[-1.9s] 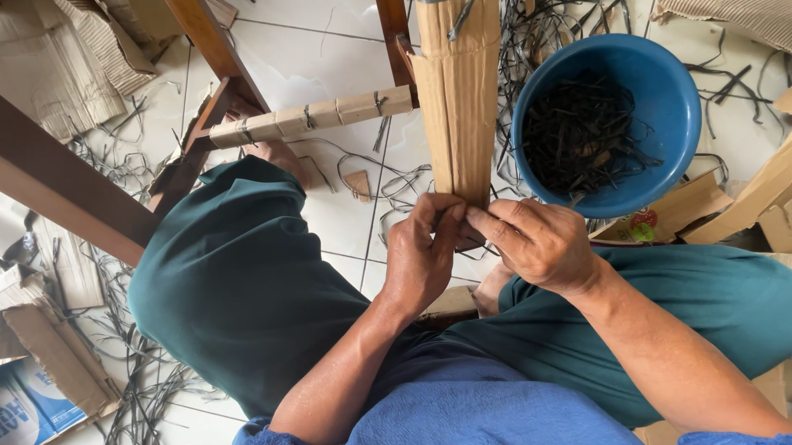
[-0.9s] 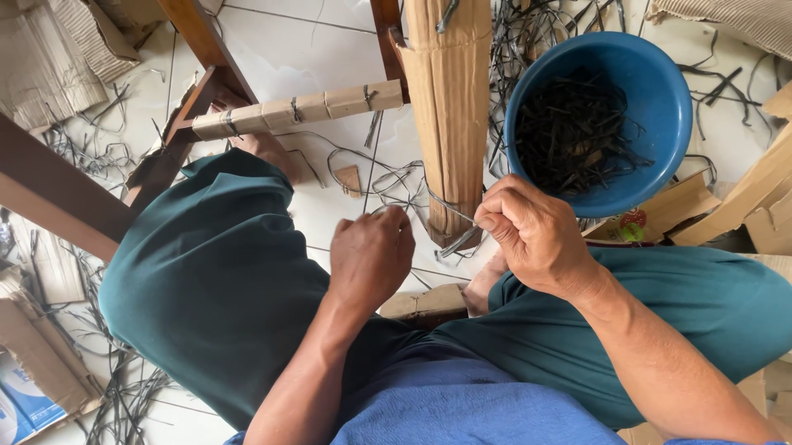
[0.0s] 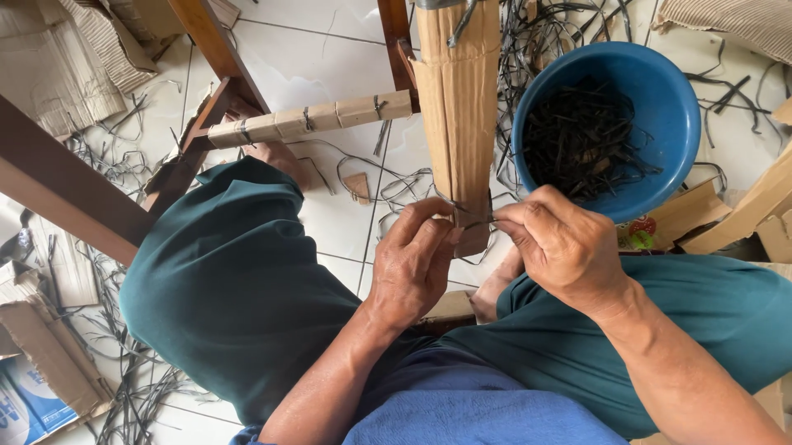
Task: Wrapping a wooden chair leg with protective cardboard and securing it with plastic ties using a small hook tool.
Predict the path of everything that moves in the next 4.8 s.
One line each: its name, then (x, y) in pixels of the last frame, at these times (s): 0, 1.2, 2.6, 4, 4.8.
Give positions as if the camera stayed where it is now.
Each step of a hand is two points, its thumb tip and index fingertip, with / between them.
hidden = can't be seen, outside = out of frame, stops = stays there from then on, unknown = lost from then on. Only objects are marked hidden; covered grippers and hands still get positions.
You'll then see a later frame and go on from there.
dark grey plastic tie: (473, 218) (484, 197) (498, 206) (505, 185) (498, 174)
left hand: (455, 227)/(455, 235) (531, 215)/(524, 229) (493, 214)/(508, 220) (507, 193)/(499, 201) (504, 188)/(497, 198)
right hand: (501, 218)/(501, 216) (505, 139)/(501, 165) (495, 153)/(493, 169) (509, 183)/(514, 184) (499, 194)/(503, 173)

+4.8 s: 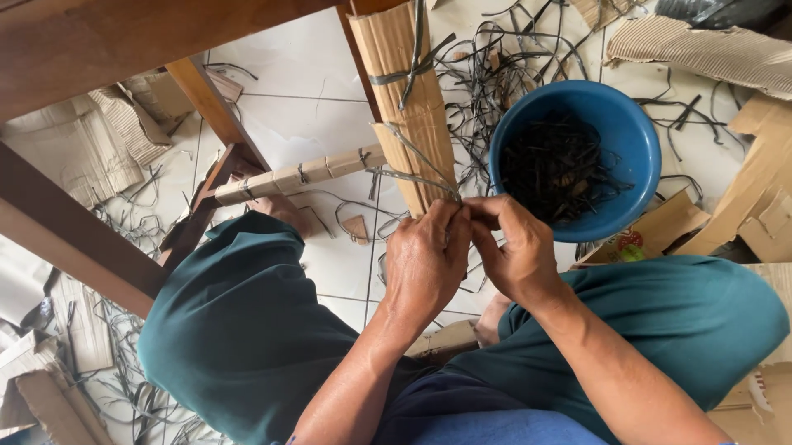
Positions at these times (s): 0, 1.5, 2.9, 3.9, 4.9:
dark grey plastic tie: (459, 203) (449, 219) (453, 220) (455, 219) (448, 225)
left hand: (464, 215)/(460, 225) (455, 238)/(448, 209) (448, 223)/(445, 212) (455, 226)/(457, 226) (424, 239)/(438, 250)
right hand: (464, 221)/(463, 201) (450, 228)/(452, 220) (464, 226)/(465, 233) (465, 226)/(465, 233) (487, 178)/(483, 197)

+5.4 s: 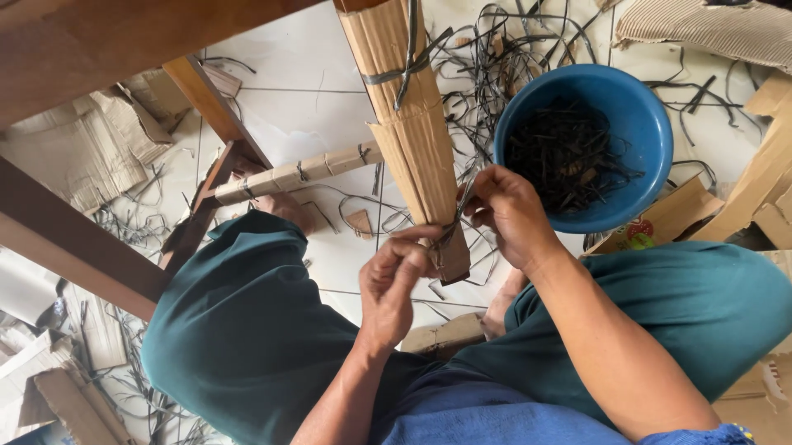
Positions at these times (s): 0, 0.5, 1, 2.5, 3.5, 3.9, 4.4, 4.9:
dark grey plastic tie: hidden hidden (480, 225) (527, 54) hidden hidden hidden hidden
dark grey plastic tie: hidden hidden hidden hidden hidden hidden (504, 132) (554, 117)
left hand: (419, 250)/(431, 266) (470, 168)/(377, 123) (469, 157)/(385, 113) (425, 171)/(375, 136) (425, 170)/(370, 131) (426, 172)/(367, 129) (428, 172)/(376, 133) (419, 171)/(387, 136)
right hand: (475, 176)/(474, 188) (465, 201)/(452, 181) (488, 231)/(488, 229) (524, 73)/(528, 55) (479, 223)/(482, 222) (468, 223)/(465, 221) (510, 126)/(512, 131) (589, 51)/(583, 43)

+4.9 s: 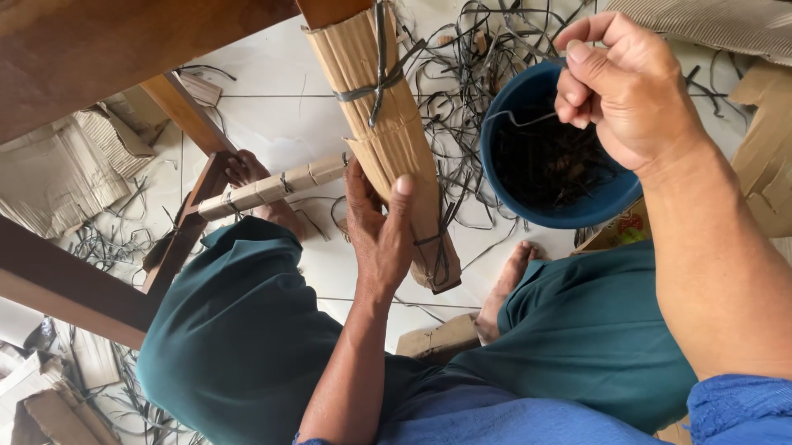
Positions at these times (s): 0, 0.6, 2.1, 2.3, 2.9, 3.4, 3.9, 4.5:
dark grey plastic tie: (540, 119) (497, 125) (440, 166) (445, 156) (419, 174) (412, 181) (406, 175) (386, 173)
left hand: (406, 180)/(374, 146) (455, 219)/(432, 196) (359, 152)/(384, 152) (339, 161)/(367, 155) (412, 177)/(391, 150) (418, 187)/(422, 173) (406, 184)/(409, 185) (390, 184)/(368, 161)
right hand: (571, 51)/(565, 44) (501, 105)/(492, 102) (444, 165)/(444, 171) (459, 153)/(466, 157) (431, 191)/(438, 188) (414, 180)/(428, 192) (418, 184)/(421, 168) (417, 188)/(395, 177)

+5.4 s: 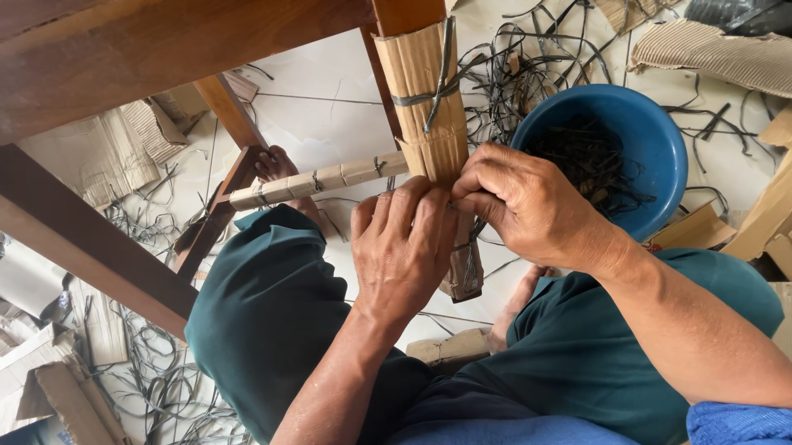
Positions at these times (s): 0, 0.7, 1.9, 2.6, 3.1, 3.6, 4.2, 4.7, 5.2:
dark grey plastic tie: (450, 198) (455, 187) (494, 163) (496, 168) (491, 165) (490, 165) (485, 165) (478, 165) (471, 166)
left hand: (449, 202)/(445, 191) (440, 200)/(440, 201) (482, 181)/(493, 169) (491, 182)/(501, 175) (487, 172)/(501, 166) (480, 167)/(495, 160) (477, 166)/(489, 159) (465, 161)/(469, 153) (464, 187)/(456, 156)
right hand: (454, 200)/(461, 202) (476, 167)/(500, 182) (507, 163)/(515, 171) (507, 164)/(493, 152) (493, 163)/(489, 165) (494, 164)/(492, 151) (483, 169)/(492, 158) (488, 168)/(478, 168) (476, 172)/(471, 170)

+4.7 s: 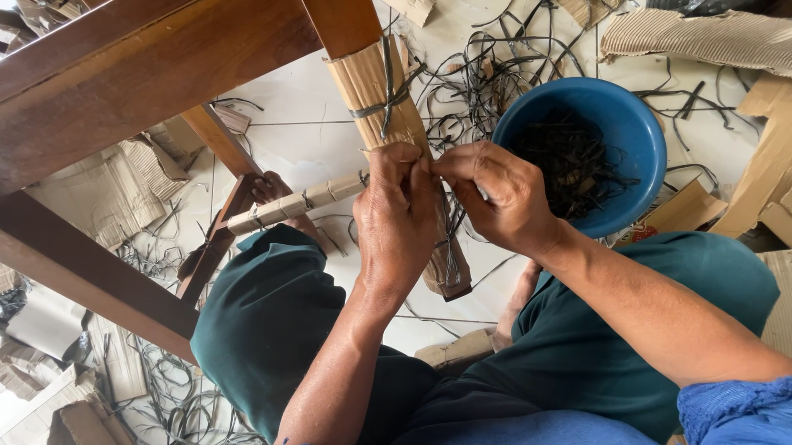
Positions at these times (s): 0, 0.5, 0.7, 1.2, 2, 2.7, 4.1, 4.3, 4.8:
dark grey plastic tie: (432, 167) (428, 169) (430, 171) (427, 175) (427, 176) (427, 175) (446, 172) (449, 164) (466, 136)
left hand: (418, 165)/(419, 157) (426, 189)/(410, 161) (422, 184)/(414, 167) (428, 191)/(431, 182) (422, 186)/(427, 181) (418, 188)/(426, 185) (432, 181)/(431, 164) (433, 176)/(433, 167) (434, 180)/(429, 153)
right hand: (445, 169)/(434, 169) (433, 174)/(429, 172) (433, 174)/(434, 176) (435, 173)/(434, 179) (435, 176)/(433, 180) (441, 167)/(441, 162) (467, 156)/(473, 140) (475, 145)/(481, 131) (553, 81)/(571, 61)

